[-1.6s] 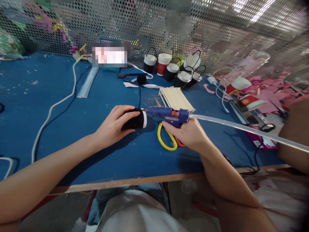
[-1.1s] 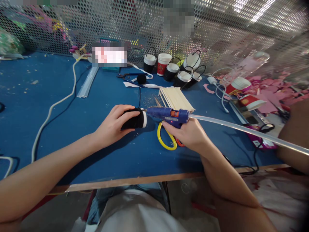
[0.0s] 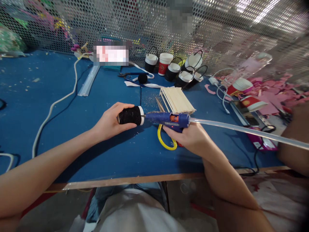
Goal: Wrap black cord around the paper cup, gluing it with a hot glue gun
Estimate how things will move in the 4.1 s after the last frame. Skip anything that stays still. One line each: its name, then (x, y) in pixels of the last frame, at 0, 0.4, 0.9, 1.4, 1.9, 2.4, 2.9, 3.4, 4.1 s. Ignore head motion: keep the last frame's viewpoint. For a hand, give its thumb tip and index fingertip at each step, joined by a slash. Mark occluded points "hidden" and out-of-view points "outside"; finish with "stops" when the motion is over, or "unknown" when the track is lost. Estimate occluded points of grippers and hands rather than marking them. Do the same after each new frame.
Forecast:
paper cup wrapped in black cord: (131, 116) (130, 116) (134, 119) (137, 121) (134, 119) (133, 118) (136, 120) (140, 124) (138, 131)
blue hot glue gun: (169, 120) (169, 120) (172, 117) (170, 115) (172, 117) (181, 108) (182, 97) (183, 102) (183, 102)
black cord: (141, 95) (141, 96) (141, 96) (140, 97) (140, 96) (140, 96) (140, 96) (142, 98) (159, 103)
left hand: (136, 125)/(134, 107) (136, 124)/(133, 108) (136, 128)/(139, 111) (136, 129)/(143, 116) (136, 128)/(139, 112) (136, 128)/(138, 111) (137, 129)/(142, 114) (137, 133)/(145, 124) (141, 142)/(144, 121)
right hand: (165, 127)/(168, 129) (166, 127)/(170, 130) (166, 124)/(167, 125) (166, 123)/(167, 122) (166, 124)/(167, 126) (171, 118)/(174, 120) (181, 100)/(187, 104) (166, 103)/(158, 111) (157, 102)/(159, 108)

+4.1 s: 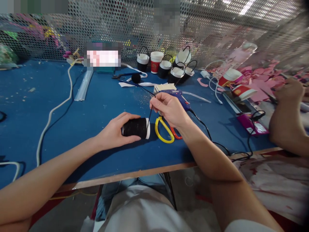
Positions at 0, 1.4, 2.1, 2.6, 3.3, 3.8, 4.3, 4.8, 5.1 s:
paper cup wrapped in black cord: (136, 128) (139, 135) (139, 130) (140, 130) (133, 118) (129, 116) (134, 125) (137, 131) (135, 127)
black cord: (153, 100) (147, 104) (146, 107) (145, 107) (138, 96) (136, 94) (139, 96) stops
left hand: (139, 138)/(140, 118) (142, 147)/(143, 125) (140, 141)/(145, 123) (137, 139)/(145, 126) (136, 130)/(136, 110) (133, 123)/(130, 106) (138, 135)/(137, 112) (139, 142)/(144, 118) (138, 137)/(140, 118)
right hand: (150, 99)/(153, 105) (145, 104)/(149, 109) (142, 108)/(148, 114) (141, 112)/(147, 115) (144, 110)/(145, 118) (143, 114)/(143, 120) (148, 103)/(138, 109) (145, 105)/(133, 113) (169, 88)/(166, 92)

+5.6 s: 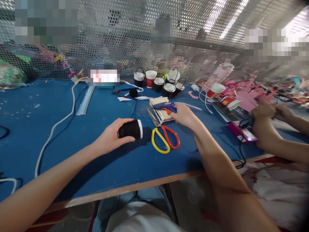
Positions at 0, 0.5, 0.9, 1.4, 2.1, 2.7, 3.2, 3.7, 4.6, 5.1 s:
blue hot glue gun: (170, 108) (167, 100) (161, 117) (158, 120) (159, 120) (159, 122) (159, 123) (159, 123) (159, 120) (159, 120)
left hand: (134, 138)/(133, 121) (133, 132)/(134, 116) (130, 134)/(132, 119) stops
right hand: (171, 114)/(171, 112) (161, 109)/(164, 109) (156, 124)/(158, 125) (156, 126)/(156, 126) (157, 126)/(160, 129) (157, 128)/(160, 129) (157, 130)/(155, 127) (157, 130)/(157, 128) (157, 126)/(157, 125) (157, 126)/(156, 123)

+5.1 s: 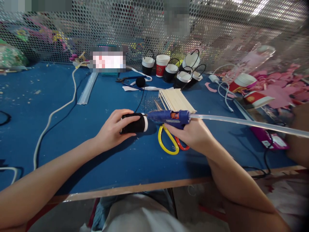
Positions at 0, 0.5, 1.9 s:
left hand: (135, 132)/(139, 119) (136, 131)/(135, 113) (135, 135)/(141, 121)

